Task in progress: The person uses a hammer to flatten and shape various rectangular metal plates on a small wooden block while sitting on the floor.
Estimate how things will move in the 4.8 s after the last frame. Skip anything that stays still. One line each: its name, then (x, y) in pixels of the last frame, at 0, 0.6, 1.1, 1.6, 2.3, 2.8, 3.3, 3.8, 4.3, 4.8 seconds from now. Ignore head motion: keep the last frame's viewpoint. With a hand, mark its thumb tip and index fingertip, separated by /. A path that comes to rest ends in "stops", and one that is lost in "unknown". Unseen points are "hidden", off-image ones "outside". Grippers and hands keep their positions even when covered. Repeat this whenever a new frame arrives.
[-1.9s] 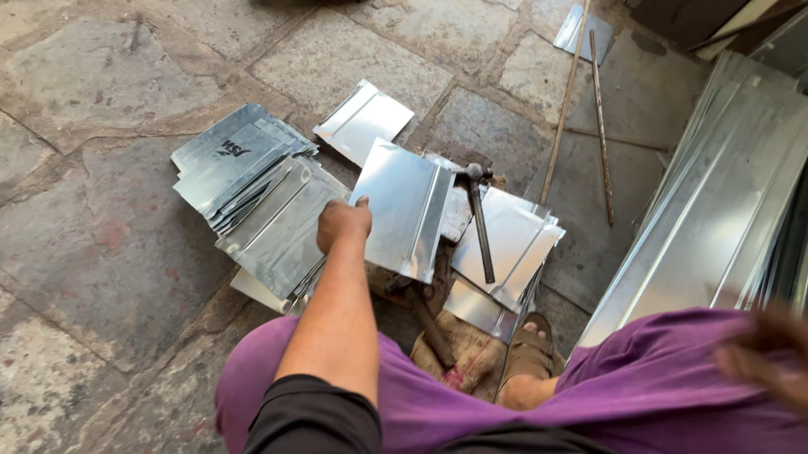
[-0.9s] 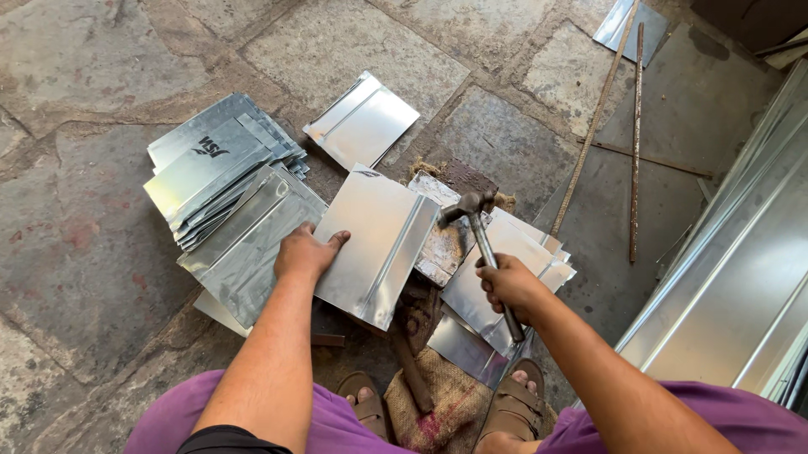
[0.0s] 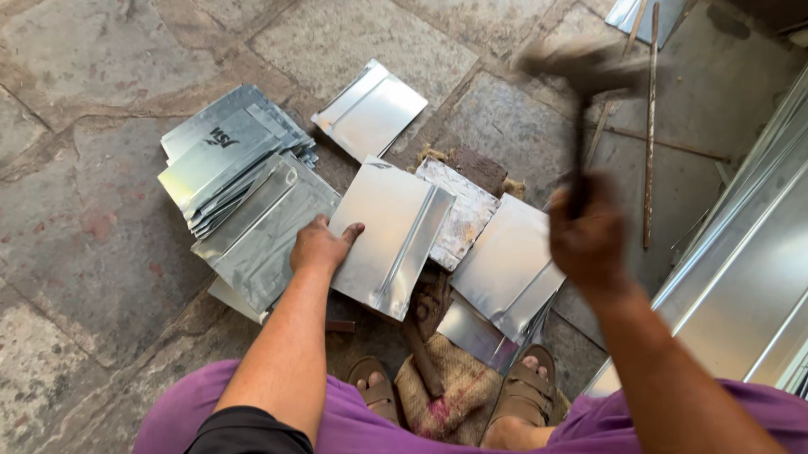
ball-peen hammer: (582, 126) (548, 147) (485, 212) (516, 220) (488, 220) (551, 213) (682, 196) (576, 128) (507, 204) (487, 250)
right hand: (559, 200)/(567, 196) (536, 208)/(541, 203) (497, 252)/(499, 241) (510, 252)/(516, 241) (502, 247)/(508, 234) (523, 236)/(529, 233) (566, 213)/(574, 214) (548, 201)/(556, 197) (513, 253)/(515, 245) (511, 277)/(513, 266)

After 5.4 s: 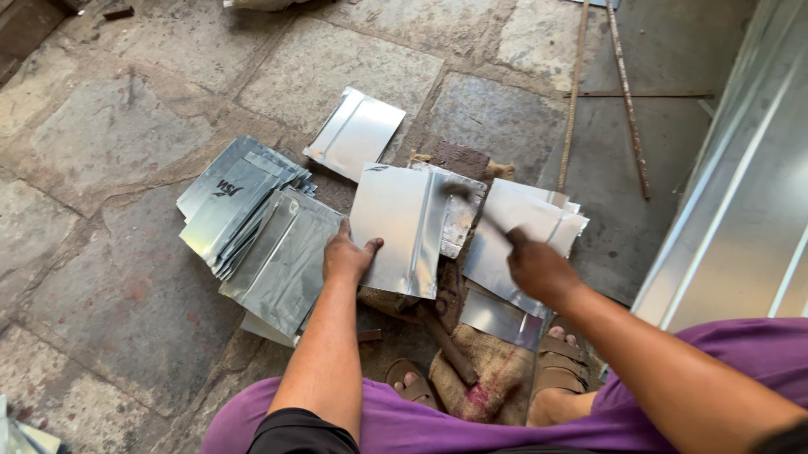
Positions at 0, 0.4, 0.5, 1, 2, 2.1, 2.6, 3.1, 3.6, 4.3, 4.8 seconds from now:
ball-peen hammer: (487, 218) (641, 114) (720, 186) (564, 115) (467, 231) (459, 227) (478, 224) (598, 200) (536, 139) (578, 157) (493, 204)
ribbed rectangular metal plate: (396, 230) (397, 230) (399, 229) (397, 219) (395, 213) (395, 214) (394, 210) (394, 210) (392, 206) stops
right hand: (513, 244)/(515, 228) (567, 182)/(576, 185) (565, 199)/(579, 200) (553, 189)/(560, 182) (495, 253)/(495, 236) (492, 255)/(491, 239) (502, 251)/(502, 231) (523, 224)/(524, 222) (535, 210)/(539, 203) (549, 226)/(556, 227) (504, 250)/(508, 248)

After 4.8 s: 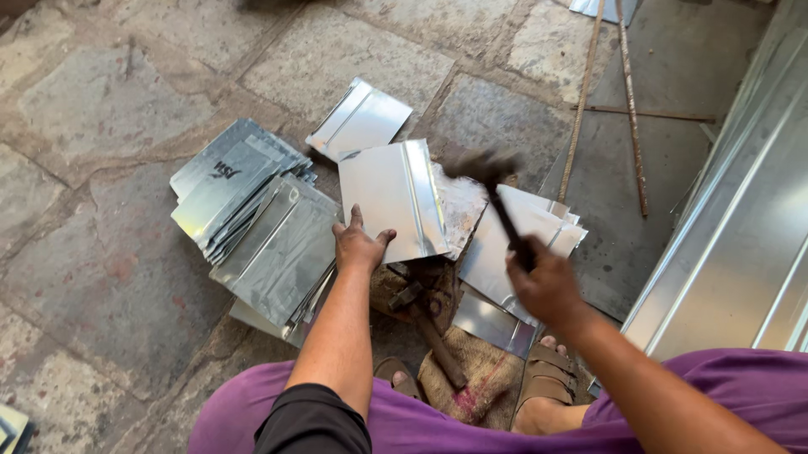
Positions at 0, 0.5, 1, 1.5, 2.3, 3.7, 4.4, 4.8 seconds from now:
ball-peen hammer: (500, 211) (469, 251) (475, 246) (561, 216) (463, 241) (486, 184) (539, 157) (469, 217)
right hand: (508, 257)/(511, 255) (472, 266)/(480, 263) (480, 263)/(485, 267) (527, 242)/(517, 239) (474, 249)/(481, 264) (498, 218)/(497, 234) (531, 208)/(518, 210) (483, 232)/(487, 254)

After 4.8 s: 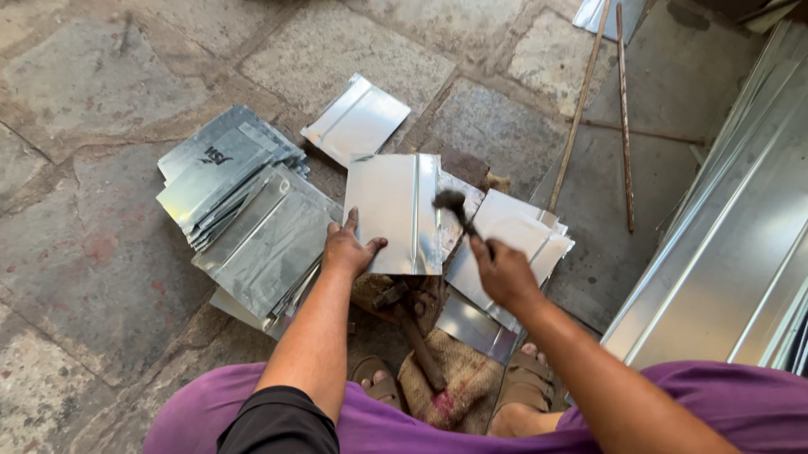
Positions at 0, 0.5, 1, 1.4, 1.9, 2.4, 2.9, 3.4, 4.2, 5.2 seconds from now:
ball-peen hammer: (465, 223) (456, 239) (519, 233) (513, 168) (475, 195) (461, 223) (472, 225) (545, 222) (460, 233) (550, 202)
ribbed rectangular metal plate: (393, 214) (392, 216) (393, 220) (395, 220) (395, 224) (396, 225) (396, 227) (396, 229) (393, 234) (394, 236)
left hand: (387, 242)/(349, 207) (385, 244)/(333, 212) (382, 247)/(335, 215) (383, 246)/(336, 214) (383, 250)/(337, 214) (383, 251)/(337, 214) (382, 253)/(337, 215) (381, 255)/(339, 216) (378, 258)/(335, 217) (375, 262)/(335, 219)
right hand: (477, 239)/(480, 261) (470, 245)/(473, 258) (503, 246)/(492, 234) (515, 217)/(502, 226) (486, 219)/(483, 237) (471, 239)/(477, 260) (479, 241)/(481, 251) (512, 235)/(508, 240) (467, 243)/(474, 261) (537, 221)/(518, 220)

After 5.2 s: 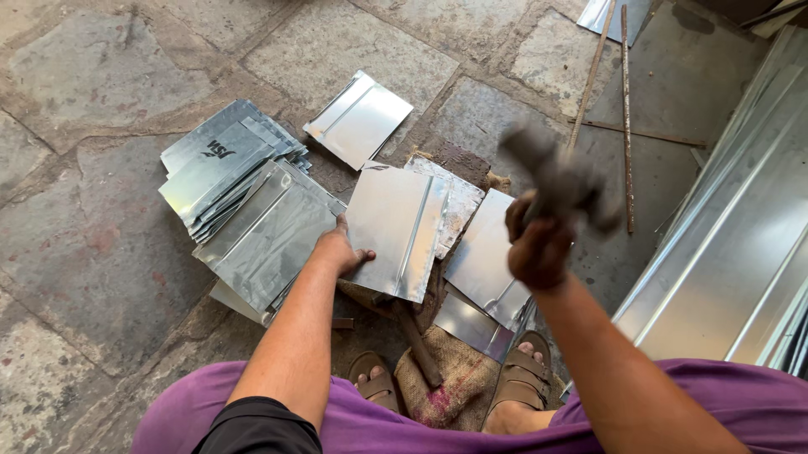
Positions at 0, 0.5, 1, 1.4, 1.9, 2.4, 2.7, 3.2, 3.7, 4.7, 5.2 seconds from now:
ball-peen hammer: (550, 199) (531, 147) (478, 182) (470, 216) (547, 211) (559, 158) (473, 216) (472, 210) (501, 189) (719, 224) (597, 100)
ribbed rectangular metal plate: (394, 231) (395, 232) (393, 236) (391, 234) (394, 237) (392, 238) (393, 239) (392, 236) (392, 239) (399, 251) (400, 250)
left hand: (374, 256)/(335, 212) (372, 259)/(333, 214) (371, 261)/(333, 215) (372, 262)/(334, 215) (371, 262)/(335, 213) (370, 264)/(334, 215) (370, 263)/(334, 213) (371, 264)/(334, 214) (370, 265)/(334, 215) (368, 274)/(344, 217) (373, 274)/(347, 216)
right hand: (537, 219)/(518, 217) (525, 199)/(512, 204) (487, 207)/(486, 231) (480, 230)/(480, 238) (516, 225)/(506, 218) (545, 208)/(523, 210) (484, 225)/(486, 246) (487, 219)/(485, 236) (494, 211)/(491, 221) (623, 234)/(601, 207) (596, 170)/(578, 203)

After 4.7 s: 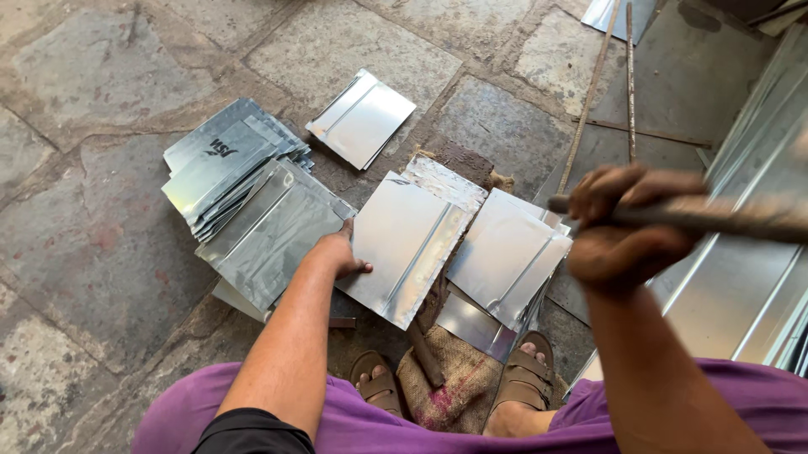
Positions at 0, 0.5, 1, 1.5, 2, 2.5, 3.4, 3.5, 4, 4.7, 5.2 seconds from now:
ball-peen hammer: (720, 221) (596, 96) (496, 205) (480, 212) (545, 190) (586, 125) (476, 202) (496, 173) (476, 203) (499, 173) (592, 168)
ribbed rectangular metal plate: (400, 250) (401, 249) (402, 247) (409, 246) (407, 245) (408, 245) (412, 241) (413, 240) (411, 243) (412, 239) (423, 203)
left hand: (369, 273)/(346, 216) (374, 272)/(348, 215) (373, 270)/(344, 209) (381, 270)/(350, 210) (379, 268)/(346, 208) (385, 267)/(346, 210) (390, 261)/(348, 206) (390, 261)/(348, 206) (391, 263)/(349, 208) (390, 257)/(349, 208) (396, 186)/(392, 192)
right hand: (622, 232)/(601, 204) (596, 167)/(578, 200) (500, 212)/(499, 227) (497, 223)/(497, 231) (517, 208)/(514, 210) (545, 187)/(538, 188) (487, 230)/(493, 233) (501, 208)/(505, 212) (491, 225)/(496, 225) (500, 210)/(504, 219) (578, 170)/(572, 196)

